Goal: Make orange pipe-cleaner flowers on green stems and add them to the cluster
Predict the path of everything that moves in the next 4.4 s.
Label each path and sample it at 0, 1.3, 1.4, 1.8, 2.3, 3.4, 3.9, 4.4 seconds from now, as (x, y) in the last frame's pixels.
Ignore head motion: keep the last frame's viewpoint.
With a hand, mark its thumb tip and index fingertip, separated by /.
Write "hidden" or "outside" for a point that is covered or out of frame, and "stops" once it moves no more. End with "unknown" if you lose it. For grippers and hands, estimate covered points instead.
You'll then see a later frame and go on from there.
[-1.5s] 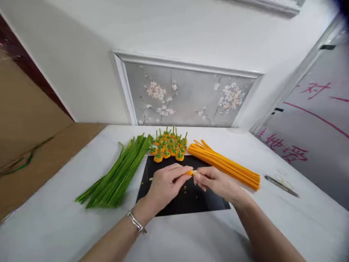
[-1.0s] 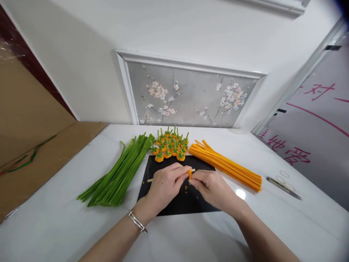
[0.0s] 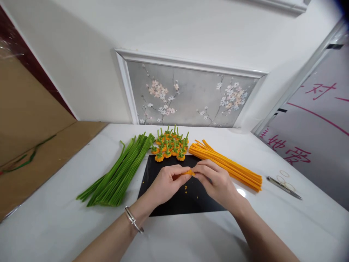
left hand: (191, 175)/(195, 179) (187, 175)/(189, 184) (187, 174)/(190, 182) (186, 174)/(193, 171) (184, 173)/(191, 170) (183, 173)/(185, 170) (186, 177)/(187, 178) (184, 175)/(186, 177)
right hand: (198, 173)/(191, 173) (195, 172)/(193, 176) (195, 172)/(193, 175) (194, 171)/(193, 172) (190, 173)/(189, 169) (198, 169)/(193, 168) (194, 174)/(189, 173) (194, 174)/(189, 174)

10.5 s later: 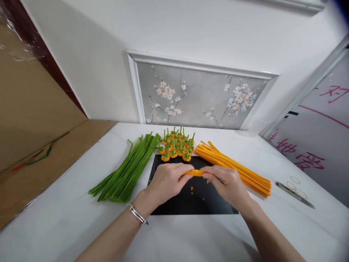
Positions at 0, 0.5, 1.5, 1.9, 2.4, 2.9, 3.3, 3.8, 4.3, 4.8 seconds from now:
coiled orange pipe cleaner: (195, 172) (195, 173) (203, 168) stops
left hand: (189, 173)/(194, 170) (190, 175)/(193, 173) (192, 171)/(197, 173) (190, 172)/(195, 175) (193, 174)/(195, 182) (194, 174)/(194, 184) (194, 174)/(194, 183) (194, 174)/(195, 183) (194, 173)/(196, 181) (193, 173)/(198, 172)
right hand: (206, 173)/(200, 172) (206, 173)/(200, 172) (198, 172)/(206, 161) (199, 173)/(204, 160) (199, 174)/(205, 161) (200, 175)/(204, 158) (200, 174)/(204, 160) (200, 173)/(204, 160) stops

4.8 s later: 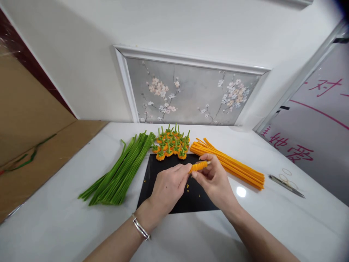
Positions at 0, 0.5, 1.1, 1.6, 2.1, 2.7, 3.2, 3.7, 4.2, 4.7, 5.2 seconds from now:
coiled orange pipe cleaner: (197, 167) (196, 166) (191, 170) (188, 171) (187, 175) (183, 172) (183, 172) (179, 177) (182, 177) (180, 175) (176, 176)
thin wooden stick: (192, 169) (192, 168) hidden hidden hidden (173, 172) hidden hidden hidden (167, 178) (182, 174)
left hand: (188, 172)/(193, 171) (188, 172)/(194, 173) (186, 170)/(188, 172) (187, 173)/(187, 174) (186, 175)/(188, 178) (182, 179)/(186, 168) (184, 180)/(187, 167) (180, 178)/(183, 179) (177, 177)/(186, 169) (182, 178)/(187, 172) (178, 176)/(178, 180)
right hand: (194, 172)/(200, 161) (199, 171)/(199, 157) (200, 170)/(197, 170) (199, 170)/(194, 169) (192, 175)/(189, 177) (194, 171)/(200, 184) (194, 169)/(202, 182) (190, 172)/(196, 186) (189, 168)/(191, 182) (188, 169)/(188, 179) (189, 171)/(193, 182)

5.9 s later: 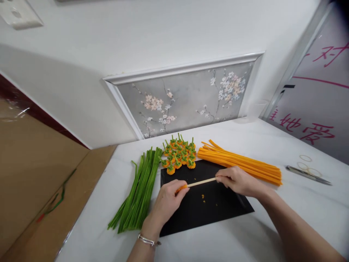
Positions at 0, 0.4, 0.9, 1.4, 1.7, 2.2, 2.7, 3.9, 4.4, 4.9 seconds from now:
coiled orange pipe cleaner: (182, 188) (182, 187) (189, 193) (190, 189) (192, 192) (193, 195) (198, 194) hidden (187, 185) (190, 186)
thin wooden stick: (202, 182) (218, 169) (214, 175) stops
single green pipe cleaner: hidden hidden hidden hidden hidden hidden hidden (131, 178) (238, 179) (236, 179)
left hand: (188, 188)/(189, 191) (187, 190)/(188, 181) (191, 196)/(194, 188) (190, 191)/(192, 188) (193, 194)/(195, 184) (192, 197)/(198, 191) (196, 196)/(198, 189) unknown
right hand: (218, 178)/(221, 186) (232, 174)/(238, 183) (199, 192)/(190, 185) (201, 188)/(196, 183) (199, 190)/(194, 188) (201, 195)/(196, 185) (142, 215)/(139, 226) (130, 214)/(120, 219) (217, 176)/(206, 175) (217, 180)/(204, 179)

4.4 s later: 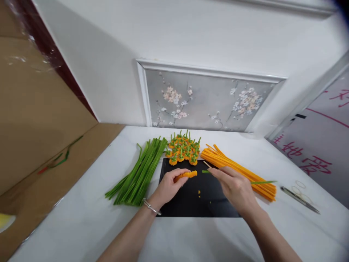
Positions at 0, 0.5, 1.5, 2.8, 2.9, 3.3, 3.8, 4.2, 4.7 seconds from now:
coiled orange pipe cleaner: (187, 175) (190, 176) (191, 180) (193, 184) (192, 183) (192, 184) (191, 182) (192, 184) (196, 181)
single green pipe cleaner: (239, 180) (237, 180) (232, 187) (223, 188) (223, 187) (222, 188) (219, 186) (215, 187) (215, 184)
left hand: (188, 177)/(191, 172) (190, 178)/(192, 172) (193, 187)/(194, 175) (192, 188)/(194, 181) (191, 186)/(193, 180) (192, 186)/(195, 184) (189, 184)/(193, 181) (191, 185)/(194, 183) (189, 182)/(191, 179)
right hand: (219, 173)/(208, 169) (218, 177)/(206, 173) (210, 182)/(203, 177) (209, 184)/(205, 185) (210, 183)/(206, 184) (208, 184)/(205, 184) (214, 184)/(210, 185) (210, 185)/(205, 187) (214, 182)/(211, 184)

